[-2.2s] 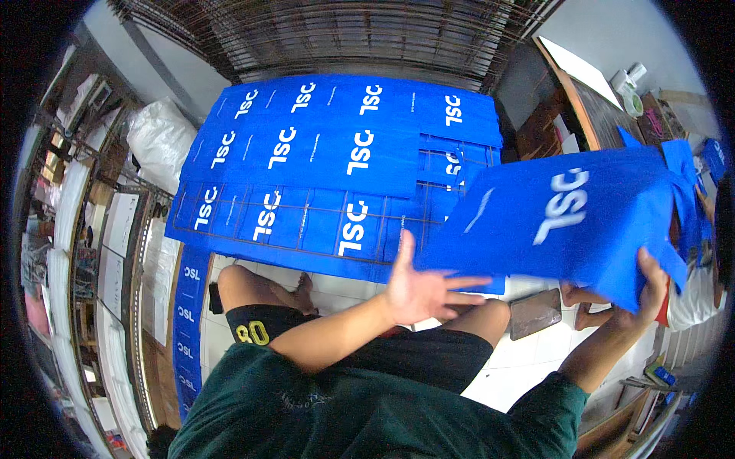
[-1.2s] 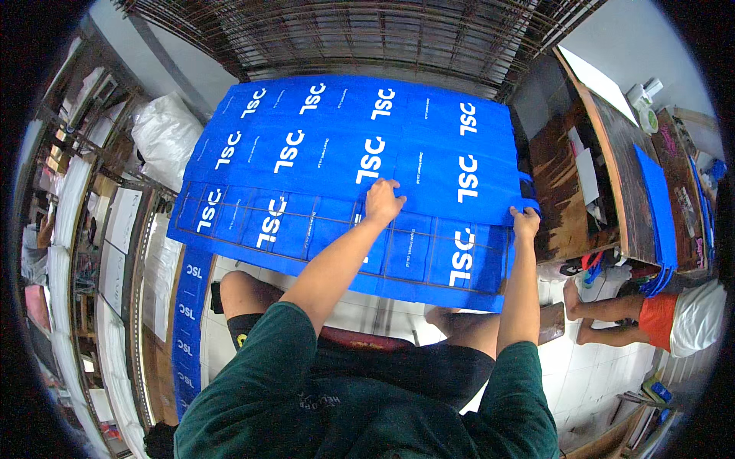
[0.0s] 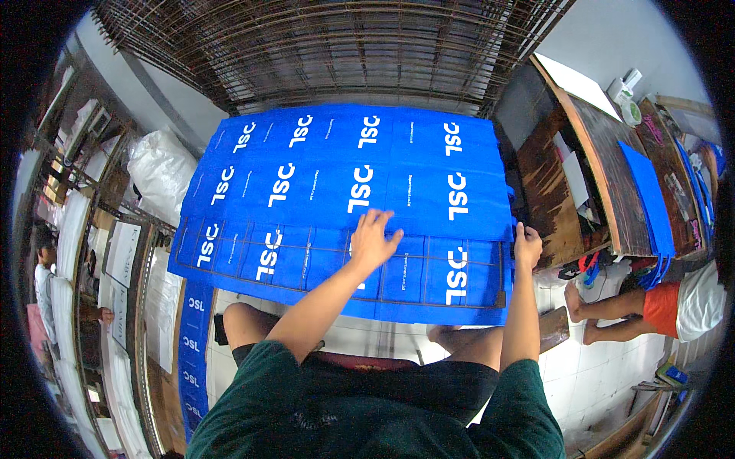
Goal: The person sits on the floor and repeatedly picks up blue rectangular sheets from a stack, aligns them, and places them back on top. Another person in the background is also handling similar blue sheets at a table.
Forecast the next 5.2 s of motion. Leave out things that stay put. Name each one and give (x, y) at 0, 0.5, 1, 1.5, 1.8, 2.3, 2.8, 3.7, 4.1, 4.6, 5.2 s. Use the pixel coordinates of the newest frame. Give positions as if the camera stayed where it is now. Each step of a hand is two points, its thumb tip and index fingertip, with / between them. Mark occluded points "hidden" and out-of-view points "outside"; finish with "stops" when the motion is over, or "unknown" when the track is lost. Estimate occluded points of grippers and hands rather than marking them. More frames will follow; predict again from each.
blue tote bag with white logo: hidden hidden hidden hidden hidden hidden hidden hidden (659, 204) (592, 197) (245, 243)
left hand: (399, 236)/(391, 218) (373, 358)/(368, 354) (383, 359)/(375, 354) (383, 361)/(374, 354) (383, 362)/(375, 355) (384, 361)/(375, 356) (384, 362)/(375, 355) (369, 357)/(362, 349) (365, 358)/(359, 349) (462, 329)/(468, 299) (205, 213)/(217, 199)
right hand: (520, 225)/(527, 230) (518, 323)/(519, 324) (523, 318)/(525, 318) (525, 316)/(526, 318) (524, 316)/(525, 317) (523, 316)/(524, 317) (535, 318)/(529, 324) (679, 275)/(663, 238) (679, 250)/(657, 226) (632, 250)/(640, 231) (304, 260)/(359, 181)

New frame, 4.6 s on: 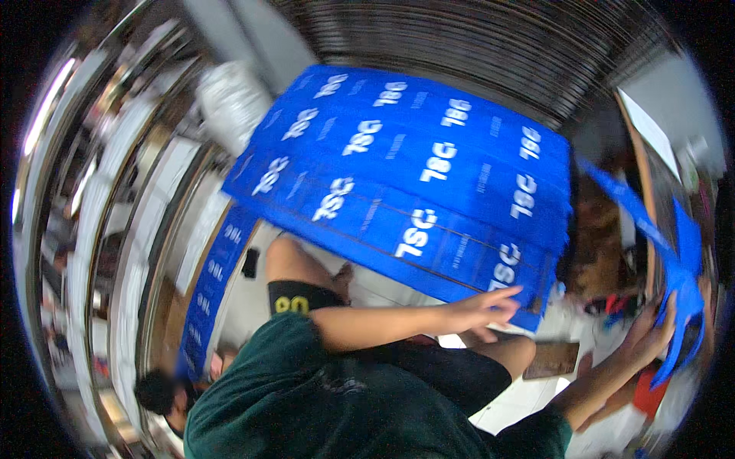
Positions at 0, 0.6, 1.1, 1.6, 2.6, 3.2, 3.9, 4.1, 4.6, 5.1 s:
blue tote bag with white logo: (647, 227) (359, 166) (242, 143) (261, 177) stops
left hand: (510, 313)/(517, 290) (309, 131)/(323, 122) (234, 179)/(231, 170) (258, 207)/(237, 206) (258, 205)/(237, 203) (249, 211)/(226, 212) (320, 283)/(318, 271) (332, 285)/(328, 270) (394, 336)/(397, 321) (386, 331)/(386, 315)
right hand: (663, 291)/(673, 278) (399, 201)/(476, 144) (344, 177)/(346, 175) (338, 207)/(347, 204) (348, 210)/(363, 207) (397, 226)/(407, 217) (451, 309)/(458, 302) (444, 321)/(450, 314) (411, 317)/(414, 306) (415, 332)/(420, 325)

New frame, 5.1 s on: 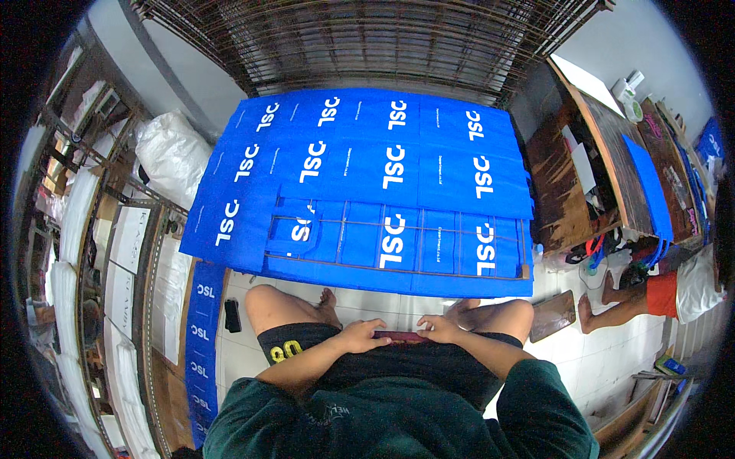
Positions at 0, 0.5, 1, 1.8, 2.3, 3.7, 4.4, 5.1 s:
left hand: (391, 343)/(384, 328) (259, 423)/(264, 414) (390, 325)/(381, 304) (393, 331)/(384, 321) (396, 331)/(388, 320) (398, 343)/(390, 329) (399, 333)/(390, 320) (382, 326)/(375, 315)
right hand: (416, 335)/(418, 326) (505, 408)/(505, 402) (436, 340)/(437, 329) (421, 317)/(424, 310) (423, 316)/(426, 310) (426, 316)/(428, 311) (425, 317)/(428, 311) (617, 226)/(625, 213)

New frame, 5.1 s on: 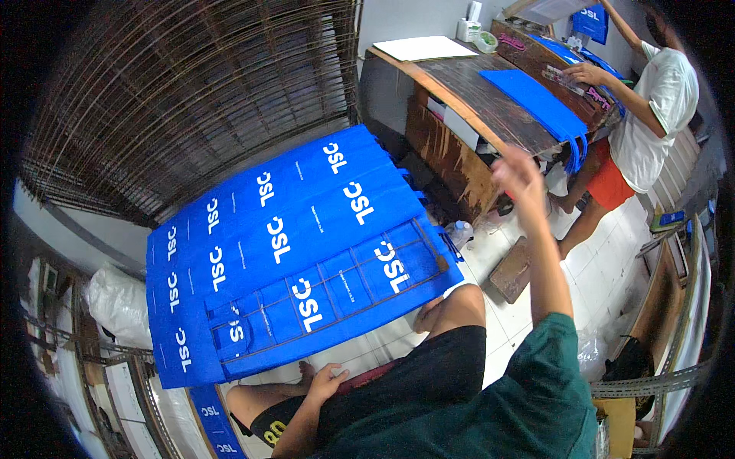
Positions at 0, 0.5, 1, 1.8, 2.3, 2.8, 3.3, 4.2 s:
blue tote bag with white logo: hidden (543, 89) (489, 104) (193, 310) (229, 336) stops
left hand: (349, 374)/(340, 367) (345, 379)/(335, 374) (399, 362)/(398, 341) (181, 351)/(177, 335) (231, 367)/(208, 373) (235, 367)/(208, 379) (238, 366)/(210, 375) (224, 376)/(196, 389)
right hand: (498, 173)/(503, 152) (601, 137)/(568, 129) (550, 132)/(541, 126) (271, 313)/(280, 245) (306, 302)/(310, 300) (303, 303)/(313, 298) (311, 304)/(314, 299) (327, 307)/(345, 289)

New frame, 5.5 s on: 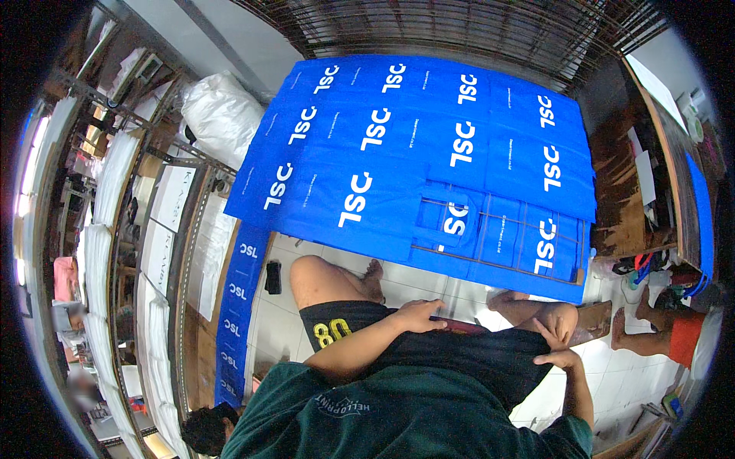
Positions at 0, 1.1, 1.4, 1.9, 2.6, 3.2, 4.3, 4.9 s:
left hand: (444, 327)/(441, 306) (454, 321)/(449, 299) (459, 313)/(451, 296) (458, 313)/(451, 297) (451, 320)/(445, 303) (441, 324)/(437, 308) (438, 322)/(434, 304) (433, 321)/(433, 303)
right hand: (532, 366)/(539, 320) (532, 340)/(535, 323) (521, 342)/(523, 323) (534, 336)/(537, 317) (534, 340)/(538, 326) (527, 343)/(535, 331) stops

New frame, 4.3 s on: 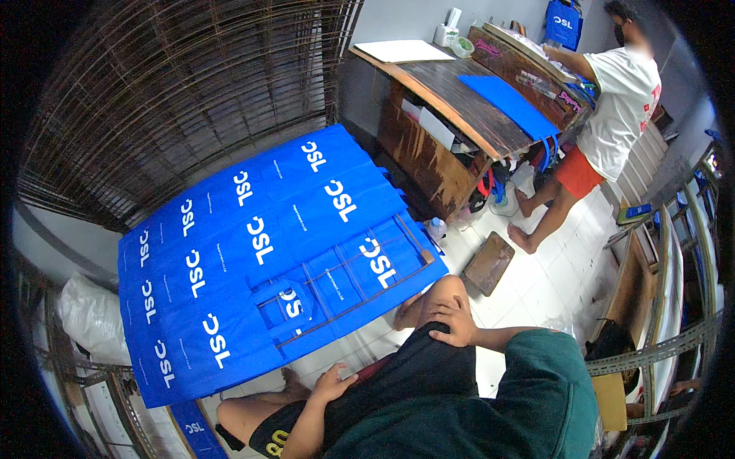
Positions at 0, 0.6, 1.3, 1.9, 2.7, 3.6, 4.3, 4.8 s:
left hand: (357, 379)/(345, 368) (352, 381)/(341, 368) (348, 380)/(340, 368) (347, 379)/(338, 368) (338, 374)/(335, 366) (339, 376)/(334, 368) (355, 376)/(343, 367) (358, 375)/(346, 368)

